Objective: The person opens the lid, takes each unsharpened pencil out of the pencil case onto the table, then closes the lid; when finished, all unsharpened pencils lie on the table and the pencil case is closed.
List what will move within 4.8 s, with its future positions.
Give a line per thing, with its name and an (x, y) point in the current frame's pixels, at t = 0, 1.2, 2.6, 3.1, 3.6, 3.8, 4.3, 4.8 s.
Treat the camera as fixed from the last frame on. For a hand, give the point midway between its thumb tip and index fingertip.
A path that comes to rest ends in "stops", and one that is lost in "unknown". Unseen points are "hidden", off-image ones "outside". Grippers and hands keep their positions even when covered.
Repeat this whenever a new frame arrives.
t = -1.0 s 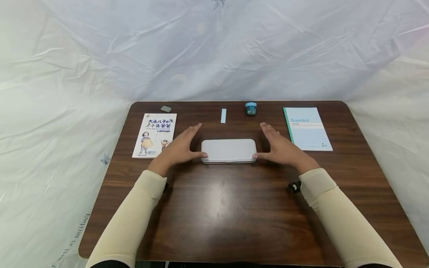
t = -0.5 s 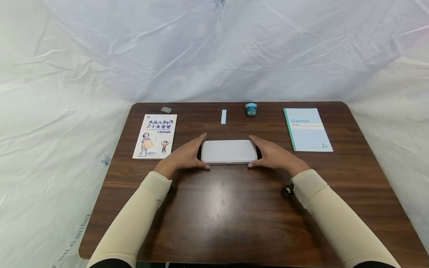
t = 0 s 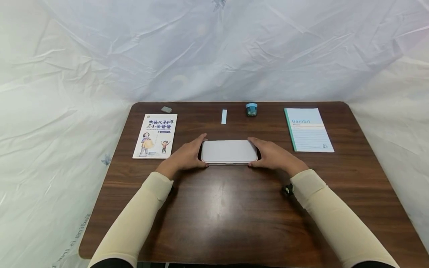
white hinged pencil case: (229, 152) (229, 152) (230, 145) stops
left hand: (208, 149) (207, 149) (209, 148) (213, 144) (213, 141) (213, 142) (211, 145) (210, 146)
right hand: (250, 151) (253, 146) (254, 120) (255, 123) (259, 125) (261, 129) (260, 133) (262, 136)

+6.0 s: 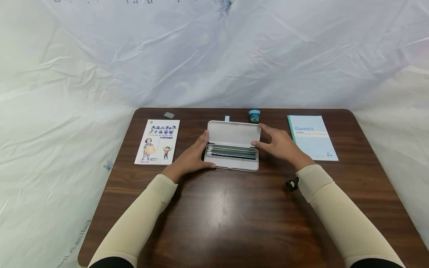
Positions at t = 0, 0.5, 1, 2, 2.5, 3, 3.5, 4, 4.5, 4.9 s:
black pencil: hidden hidden hidden (233, 156) (233, 156) (278, 164) (292, 176) stops
right hand: (258, 133) (257, 135) (250, 155) (247, 157) (247, 156) (296, 168) (311, 181) (261, 155) (246, 155) (246, 155)

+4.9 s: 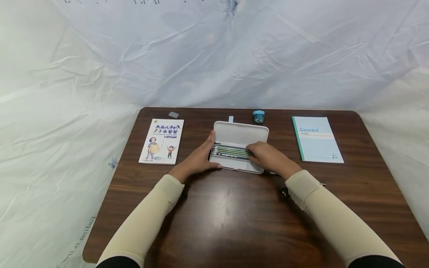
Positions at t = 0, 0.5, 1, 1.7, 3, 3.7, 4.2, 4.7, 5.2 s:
green pencil: hidden (237, 153) (265, 151) (297, 169) hidden hidden hidden (298, 169) (298, 169)
black pencil: hidden hidden hidden hidden hidden (237, 153) (251, 147) (296, 164) (295, 164)
right hand: (249, 155) (248, 156) (278, 154) (312, 173) (251, 159) (249, 157) (267, 151) (313, 170) (297, 161)

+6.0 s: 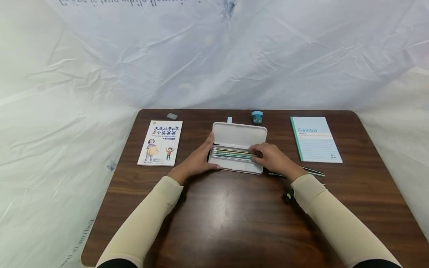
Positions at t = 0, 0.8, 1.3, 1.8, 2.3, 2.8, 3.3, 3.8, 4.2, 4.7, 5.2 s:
green pencil: hidden (236, 154) (237, 154) (284, 160) (294, 166) hidden hidden hidden hidden hidden hidden
yellow pencil: (236, 153) (236, 153) (236, 153) (236, 153) (236, 153) (236, 153) (236, 153) (237, 156) (237, 156) (238, 155) (261, 153)
right hand: (252, 156) (251, 157) (251, 155) (303, 162) (308, 166) (259, 156) (255, 157) (255, 158) (254, 158) (254, 159) (280, 156)

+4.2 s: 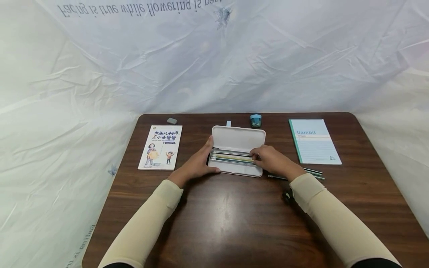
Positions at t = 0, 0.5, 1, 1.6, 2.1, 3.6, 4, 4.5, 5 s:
yellow pencil: (236, 159) (236, 158) (260, 156) (296, 175) stops
green pencil: (235, 162) (235, 162) (235, 162) (235, 162) (235, 162) (236, 161) (274, 163) (293, 173) hidden
right hand: (253, 161) (253, 161) (278, 159) (321, 181) (282, 161) (254, 160) (296, 168) (313, 181) (259, 160)

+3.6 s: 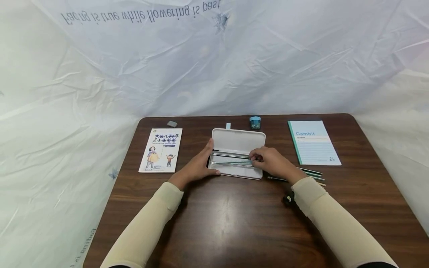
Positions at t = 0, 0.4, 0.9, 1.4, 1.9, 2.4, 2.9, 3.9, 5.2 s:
green pencil: (236, 162) (274, 165) (293, 174) hidden hidden hidden hidden (293, 174) (293, 174)
black pencil: (236, 156) (236, 156) (236, 156) (236, 156) (236, 157) (235, 160) (238, 154) (290, 177) hidden
right hand: (254, 161) (295, 169) (312, 182) (258, 162) (252, 162) (251, 163) (256, 157) (299, 175) (253, 165)

